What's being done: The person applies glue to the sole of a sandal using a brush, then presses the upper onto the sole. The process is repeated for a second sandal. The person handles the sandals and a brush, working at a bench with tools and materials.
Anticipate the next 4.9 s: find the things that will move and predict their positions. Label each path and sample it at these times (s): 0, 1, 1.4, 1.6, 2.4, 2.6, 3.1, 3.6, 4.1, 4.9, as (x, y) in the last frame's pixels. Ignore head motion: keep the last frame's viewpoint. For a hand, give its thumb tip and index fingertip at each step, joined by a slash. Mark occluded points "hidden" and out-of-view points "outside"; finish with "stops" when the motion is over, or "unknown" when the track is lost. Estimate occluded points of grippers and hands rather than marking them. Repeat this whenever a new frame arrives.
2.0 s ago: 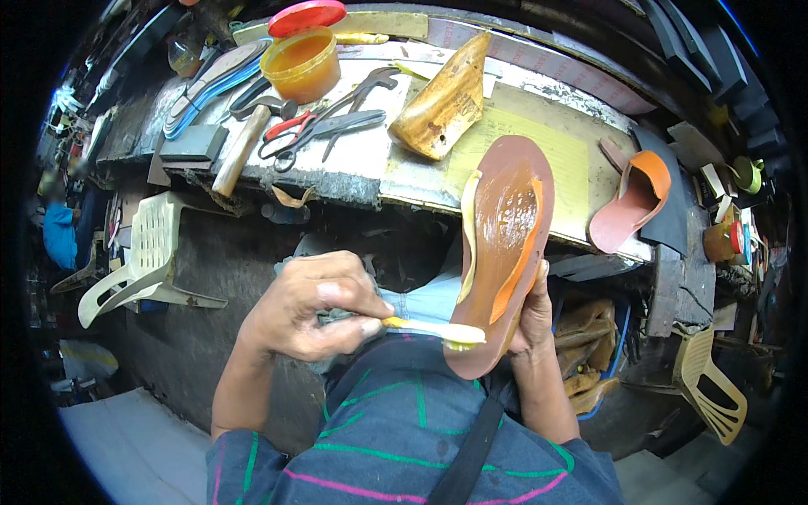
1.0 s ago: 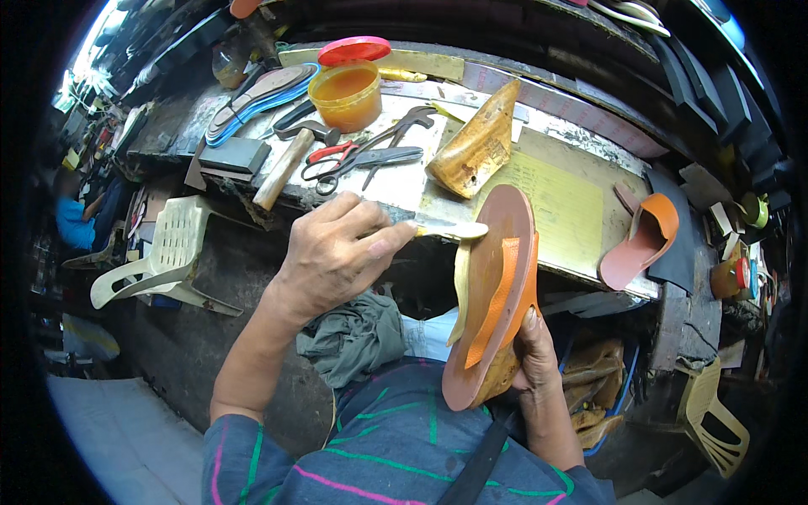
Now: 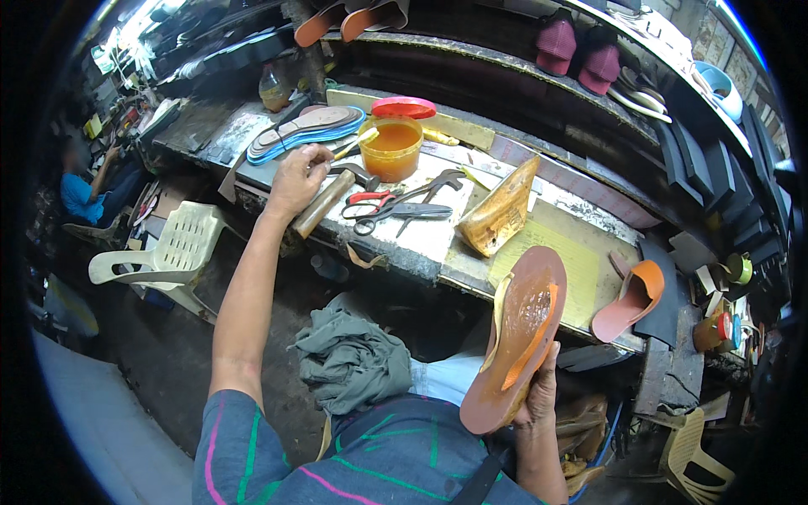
orange sandal on wooden last: (515, 338) (487, 256) (432, 131) (411, 35) (436, 30) stops
wooden shoe last: (500, 212) (500, 212) (500, 212) (500, 212) (500, 212) (500, 212) (513, 191) (519, 282) (527, 312) (547, 338)
orange sandal with brown sole: (630, 300) (630, 300) (630, 300) (630, 300) (630, 300) (630, 300) (621, 300) (630, 262) (610, 263) (553, 321)
left hand: (322, 163)/(324, 152) (462, 337)/(458, 274) (400, 206)/(401, 182) (394, 72)/(391, 71) (445, 81)/(431, 77) (492, 239)/(500, 191) (495, 237)/(483, 178) (432, 337)/(456, 266) (437, 369)/(470, 295) (476, 407)/(469, 343)
right hand: (558, 345)/(517, 326) (515, 270)/(508, 239) (528, 265)/(516, 224) (571, 255)/(571, 235) (578, 272)/(580, 253) (662, 306)/(667, 290) (664, 270)/(656, 282) (683, 258)/(678, 251) (693, 283)/(669, 227) (654, 314)/(622, 244)

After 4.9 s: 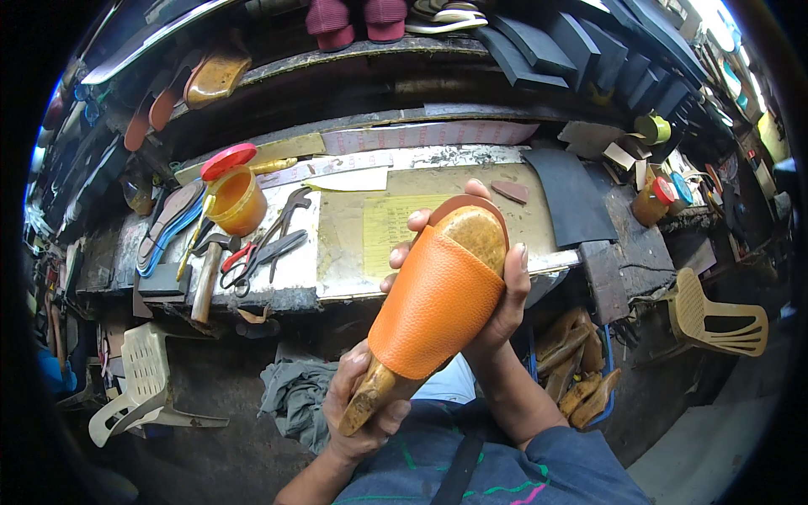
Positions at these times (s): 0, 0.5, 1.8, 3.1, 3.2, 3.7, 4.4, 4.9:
yellow glue toothbrush: (194, 236) (194, 236) (194, 236) (194, 236) (194, 236) (194, 236) (195, 219) (204, 200)
wooden shoe last: (423, 322) (414, 321) (374, 331) (409, 340) (420, 349) (423, 356) (434, 373) (431, 375)
orange sandal with brown sole: (439, 293) (432, 293) (422, 296) (413, 286) (427, 301) (432, 305) (433, 324) (426, 328)
left hand: (406, 409)/(362, 355) (402, 408)/(354, 360) (362, 381)/(325, 332) (373, 390)/(355, 358) (321, 378)/(297, 347) (365, 373)/(357, 356) (192, 233)/(189, 221) (192, 208)/(200, 195)
right hand: (536, 241)/(465, 181) (514, 251)/(455, 193) (456, 248)/(440, 242) (405, 315)/(394, 268) (407, 348)/(413, 278) (415, 363)/(423, 300) (465, 328)/(423, 293) (454, 327)/(418, 298)

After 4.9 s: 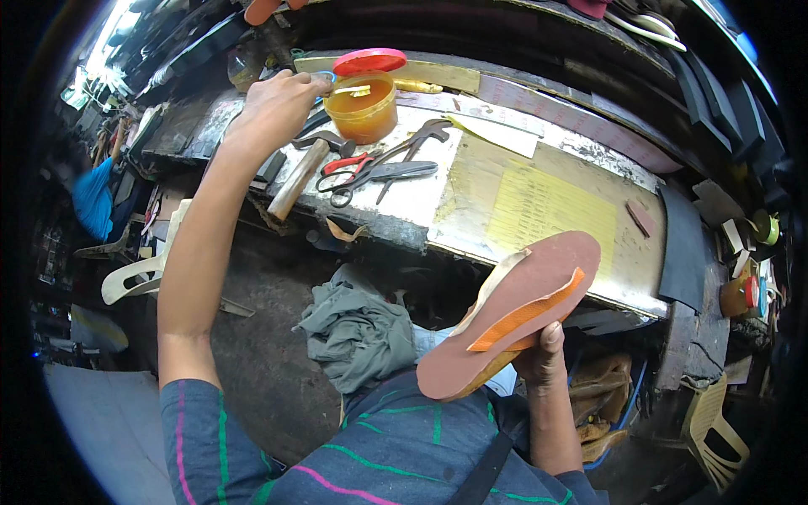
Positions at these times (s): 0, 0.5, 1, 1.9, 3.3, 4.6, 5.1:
yellow glue toothbrush: (326, 93) (313, 115) (425, 273) (429, 331) (462, 274) (423, 337) (283, 107)
wooden shoe last: (497, 364) (496, 365) (492, 386) (502, 391) (510, 385) stops
orange sandal with brown sole: (511, 313) (512, 315) (506, 330) (512, 333) (505, 343) (514, 322) (511, 326)
left hand: (310, 97)/(323, 87) (289, 117)/(300, 107) (376, 284)/(396, 264) (394, 327)/(415, 314) (435, 281)/(454, 270) (401, 343)/(411, 330) (262, 127)/(271, 109)
right hand: (553, 331)/(518, 280) (551, 333)/(517, 281) (548, 347)/(507, 292) (545, 341)/(510, 293) (546, 344)/(504, 299) (543, 327)/(516, 284) (550, 333)/(518, 287)

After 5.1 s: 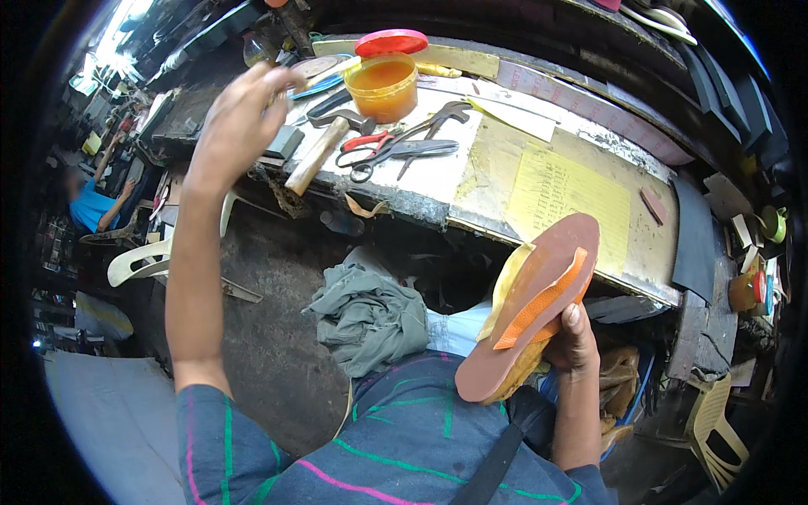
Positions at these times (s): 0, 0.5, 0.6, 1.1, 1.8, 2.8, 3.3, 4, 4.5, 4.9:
yellow glue toothbrush: (307, 80) (344, 66) (331, 60) (397, 214) (466, 251) (429, 340) (469, 293) (461, 194) (448, 253) (445, 170)
wooden shoe last: (525, 362) (533, 369) (534, 374) (536, 362) (521, 374) (539, 361) (537, 362) (524, 378) (550, 299) (530, 240)
orange sandal with brown sole: (530, 306) (536, 318) (538, 319) (532, 318) (518, 324) (544, 304) (537, 310) (519, 330) (574, 288) (532, 296)
left hand: (284, 100)/(294, 82) (316, 65)/(329, 63) (305, 65)/(320, 56) (357, 227)/(377, 207) (433, 256)/(454, 241) (411, 339)/(424, 324) (438, 293)/(452, 284) (438, 210)/(447, 192) (437, 265)/(477, 277) (459, 210)/(496, 188)
right hand: (571, 311)/(536, 269) (583, 324)/(542, 281) (584, 329)/(540, 282) (584, 319)/(528, 278) (560, 329)/(511, 282) (589, 305)/(543, 266) (584, 310)/(535, 270) (562, 329)/(515, 285) (532, 331)/(585, 243) (610, 279)/(512, 270)

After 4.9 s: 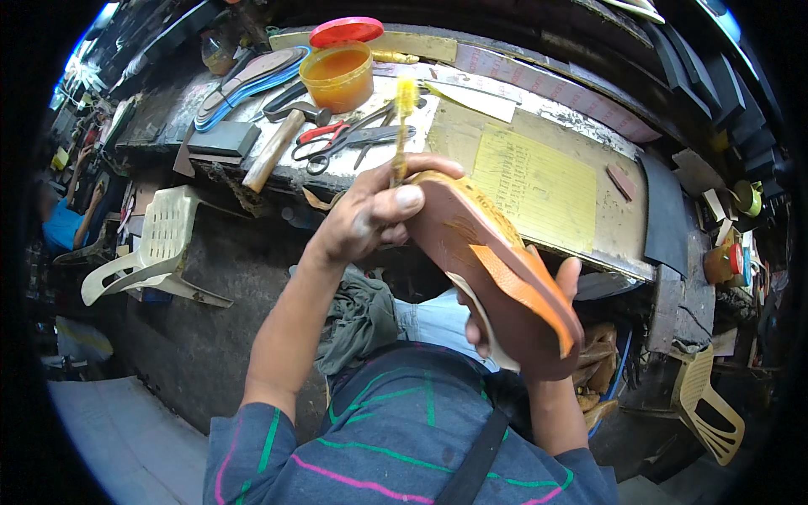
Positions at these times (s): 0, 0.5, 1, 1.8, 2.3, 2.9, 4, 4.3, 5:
yellow glue toothbrush: (400, 154) (284, 93) (303, 71) (447, 273) (441, 193) (451, 263) (467, 287) (471, 217) (468, 310)
wooden shoe last: (492, 221) (530, 212) (559, 217) (547, 196) (549, 208) (560, 199) (570, 201) (559, 212) (575, 211)
orange sandal with brown sole: (499, 278) (497, 258) (523, 256) (518, 248) (511, 258) (528, 252) (540, 250) (528, 262) (545, 256)
left hand: (415, 194)/(454, 170) (256, 116)/(266, 108) (297, 69)/(295, 67) (392, 275)/(402, 260) (404, 202)/(410, 188) (416, 269)/(421, 258) (425, 298)/(448, 280) (433, 224)/(449, 211) (430, 318)/(449, 307)
right hand: (580, 257)/(476, 252) (555, 251)/(492, 235) (579, 253)/(528, 229) (568, 232)/(517, 212) (564, 245)/(514, 229) (579, 238)/(532, 216) (590, 243)/(540, 214) (580, 251)/(534, 222) (595, 250)/(549, 221)

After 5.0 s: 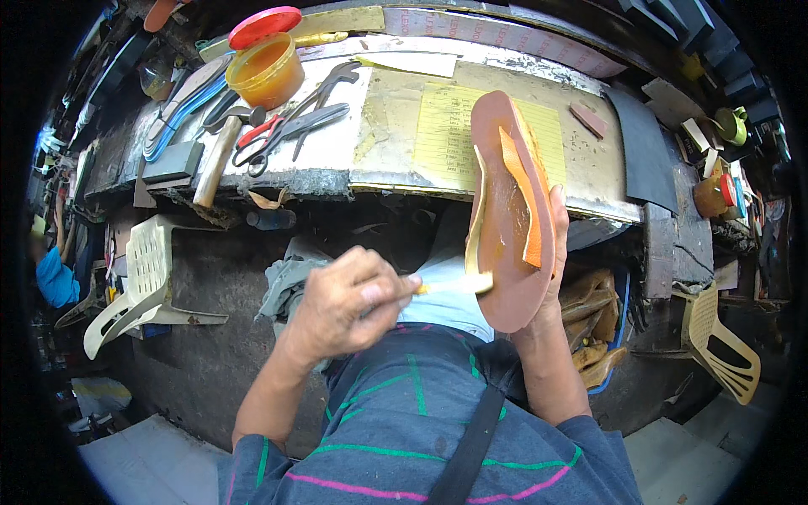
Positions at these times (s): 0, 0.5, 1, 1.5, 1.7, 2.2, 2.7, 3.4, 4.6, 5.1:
yellow glue toothbrush: (427, 288) (396, 226) (418, 230) (458, 331) (421, 265) (328, 156) (223, 100) (220, 106) stops
wooden shoe last: (537, 158) (527, 161) (528, 156) hidden hidden hidden hidden (365, 272) (274, 55) outside
orange sandal with brown sole: (511, 212) (493, 220) (503, 215) (521, 213) (507, 221) (507, 237) (506, 261) (417, 313) outside outside
left hand: (397, 300)/(412, 285) (367, 241)/(378, 221) (386, 259)/(400, 231) (420, 332)/(437, 320) (397, 275)/(401, 267) (312, 175)/(312, 152) (213, 121)/(211, 109) (323, 332)/(351, 261) (240, 130)/(258, 93) outside
right hand: (566, 198)/(509, 174) (548, 195)/(495, 176) (557, 199)/(497, 176) (564, 207)/(501, 196) (562, 209)/(503, 186) (559, 221)/(487, 213) (539, 237)/(474, 244) (451, 241)/(367, 262) (502, 112)/(504, 92) (522, 118)/(520, 96)

